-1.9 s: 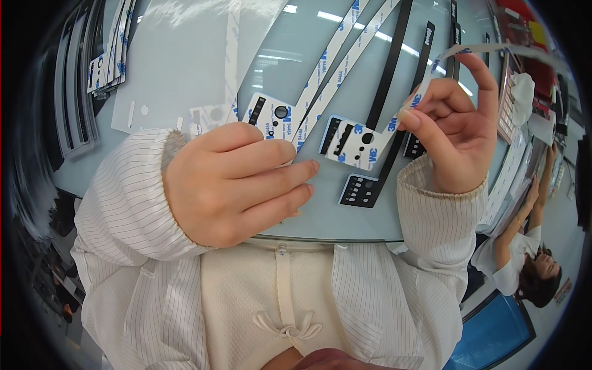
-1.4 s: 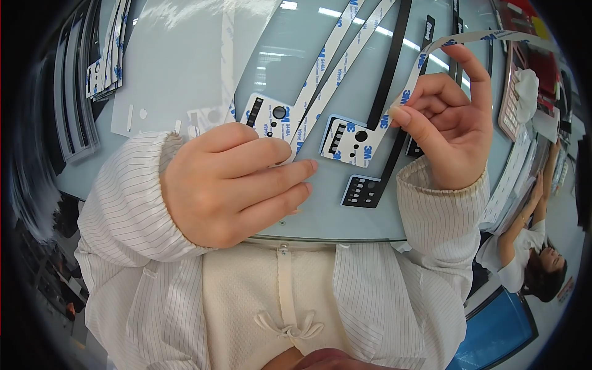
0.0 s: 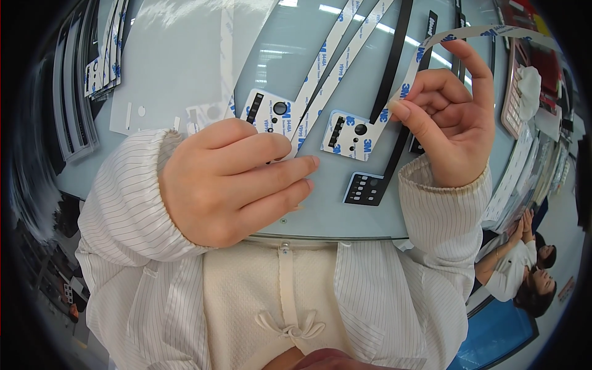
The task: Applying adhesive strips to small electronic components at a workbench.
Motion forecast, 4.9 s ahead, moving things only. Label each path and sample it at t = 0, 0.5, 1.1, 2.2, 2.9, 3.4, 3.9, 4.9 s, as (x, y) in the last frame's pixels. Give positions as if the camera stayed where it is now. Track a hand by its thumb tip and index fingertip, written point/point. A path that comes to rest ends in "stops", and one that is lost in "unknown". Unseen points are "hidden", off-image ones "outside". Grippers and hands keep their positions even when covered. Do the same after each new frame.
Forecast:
white 3M adhesive strip with square end: (403, 93) (403, 92) (403, 91) (397, 92) (395, 93) (396, 99) (394, 93) (386, 95)
right hand: (401, 107)/(442, 41) (400, 107)/(442, 41) (399, 105)/(441, 42) (393, 107)/(440, 42) (392, 106)/(439, 48) (392, 106)/(437, 50) (388, 100)/(432, 55) (404, 65)/(425, 62)

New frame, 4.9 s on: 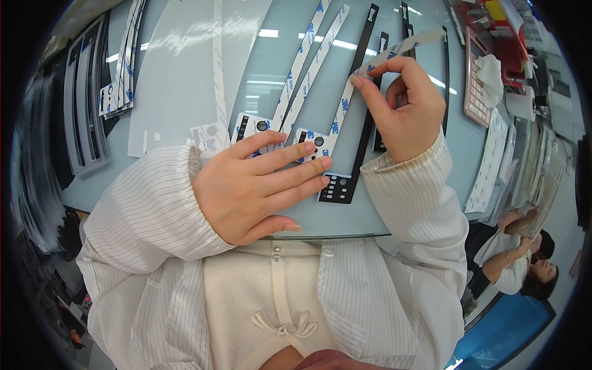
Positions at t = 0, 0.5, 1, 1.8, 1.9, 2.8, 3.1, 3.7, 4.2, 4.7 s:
white 3M adhesive strip with square end: (343, 106) (344, 94) (346, 89) (350, 79) (352, 80) (342, 99) (342, 99) (342, 99) (342, 99) (317, 74)
L-shaped panel with white 3M backing: (289, 88) (289, 88) (289, 88) (289, 88) (289, 88) (289, 88) (289, 88) (289, 88) (289, 88) (294, 51)
L-shaped panel with white 3M backing: (295, 108) (295, 108) (295, 108) (295, 108) (295, 108) (295, 108) (295, 108) (295, 108) (295, 108) (301, 76)
translucent empty liner sheet: (192, 74) (192, 74) (192, 74) (192, 74) (192, 74) (202, 78) (186, 82) (474, 238) hidden hidden
left hand: (295, 226)/(320, 178) (291, 220)/(320, 178) (291, 216)/(322, 177) (288, 213)/(323, 175) (292, 214)/(326, 173) (176, 160)/(172, 124) (171, 163)/(151, 125) (261, 187)/(291, 154) (287, 171)/(326, 142) (291, 155)/(327, 113)
right hand: (361, 81)/(378, 74) (362, 68)/(374, 61) (375, 64)/(386, 45) (362, 32)/(371, 2) (360, 34)/(374, 1) (377, 135)/(395, 98) (285, 201)/(290, 133) (460, 258)/(466, 252) (451, 257)/(456, 263) (485, 223)/(497, 229)

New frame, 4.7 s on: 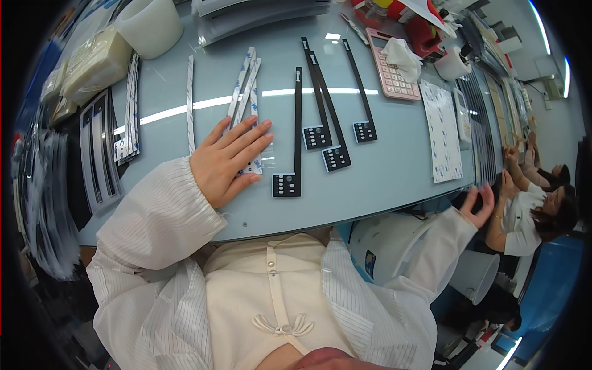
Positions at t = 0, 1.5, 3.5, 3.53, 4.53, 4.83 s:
white 3M adhesive strip with square end: (254, 111) (201, 127) (182, 133) (182, 133) (182, 133) (169, 129)
L-shaped panel with white 3M backing: (235, 100) (166, 143) (166, 143) (166, 143) (166, 143) (158, 134)
L-shaped panel with white 3M backing: (240, 113) (173, 149) (173, 149) (173, 149) (173, 149) (160, 137)
L-shaped panel with white 3M backing: (191, 117) (157, 131) (142, 142) stops
black L-shaped keypad panel: (298, 139) (252, 133) (240, 120) stops
black L-shaped keypad panel: (321, 104) (286, 113) (271, 120) stops
black L-shaped keypad panel: (336, 122) (299, 126) (305, 129) stops
black L-shaped keypad panel: (365, 102) (365, 102) (325, 107) (325, 107) (314, 105) (314, 105)
sheet of white 3M adhesive strips: (442, 129) (442, 129) (442, 129) (442, 129) (459, 131) (425, 109)
left hand: (255, 175)/(271, 136) (227, 210)/(238, 176) (254, 209)/(263, 169) (253, 209)/(264, 169) (216, 193)/(227, 151) (181, 189)/(181, 148)
right hand: (471, 189)/(486, 188) (269, 219)/(278, 156) (325, 180)/(332, 151) (325, 180)/(332, 152) (470, 163)/(474, 159) (398, 136)/(394, 121)

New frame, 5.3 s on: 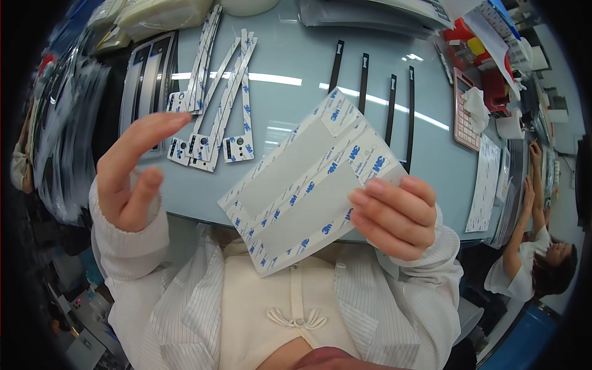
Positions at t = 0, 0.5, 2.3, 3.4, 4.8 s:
sheet of white 3M adhesive strips: (310, 182) (300, 190) (292, 210) (287, 208) (233, 199)
left hand: (160, 168)/(175, 117) (313, 140)/(347, 99) (294, 192)/(300, 171) (296, 190)/(299, 180) (254, 167)/(265, 144)
right hand: (351, 209)/(353, 216) (340, 184)/(344, 195) (319, 195)/(331, 171) (330, 186)/(322, 177) (320, 151)/(296, 134)

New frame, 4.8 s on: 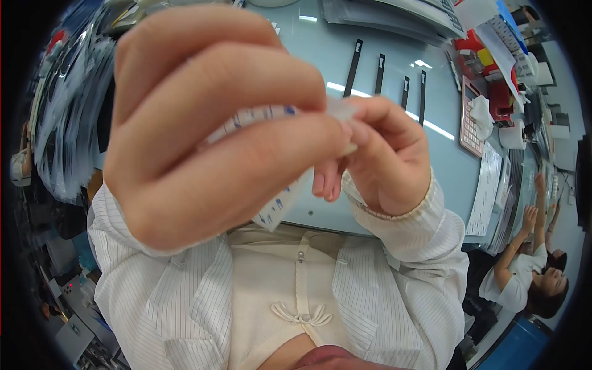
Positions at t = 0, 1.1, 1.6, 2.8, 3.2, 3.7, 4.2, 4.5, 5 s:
sheet of white 3M adhesive strips: (282, 162) (236, 87) (236, 85) (264, 79) (266, 80) (266, 80) (266, 72) (264, 77) (247, 105)
white 3M adhesive strip with square end: hidden (252, 62) (264, 69) (261, 91) (293, 89) (291, 88) (297, 67) (383, 81) (395, 114)
left hand: (288, 143)/(312, 118) (241, 44)/(241, 33) (222, 53)/(215, 44) (283, 91)/(285, 41) (284, 92)/(292, 61) (287, 99)/(294, 60) (288, 98)/(295, 56) (277, 95)/(290, 53) (276, 151)/(290, 127)
right hand: (352, 134)/(331, 116) (309, 31)/(319, 28) (268, 75)/(272, 65) (276, 92)/(277, 76) (297, 113)/(302, 56) (294, 101)/(301, 59) (297, 99)/(314, 45) (374, 106)/(429, 53) (388, 137)/(421, 94)

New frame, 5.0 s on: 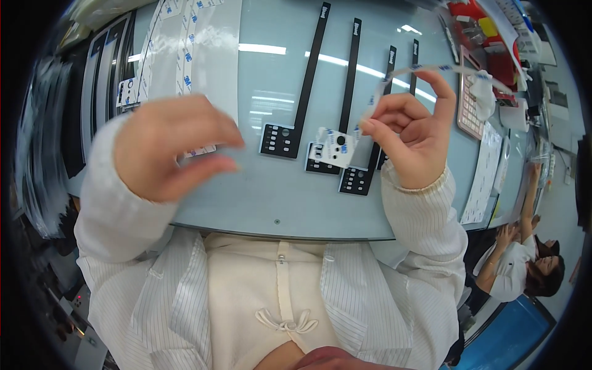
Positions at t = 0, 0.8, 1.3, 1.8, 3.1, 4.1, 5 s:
white 3M adhesive strip with square end: (376, 97) (327, 104) (329, 106) (326, 106) (326, 106) (325, 105) (318, 106)
left hand: (224, 169)/(234, 136) (239, 200)/(235, 189) (246, 204)/(242, 191) (245, 204)/(241, 190) (246, 205)/(242, 191) (244, 192)/(249, 181) (255, 199)/(280, 167)
right hand: (368, 128)/(411, 69) (322, 133)/(360, 59) (324, 135)/(363, 59) (322, 133)/(362, 57) (322, 132)/(361, 57) (322, 131)/(362, 55) (321, 132)/(355, 65)

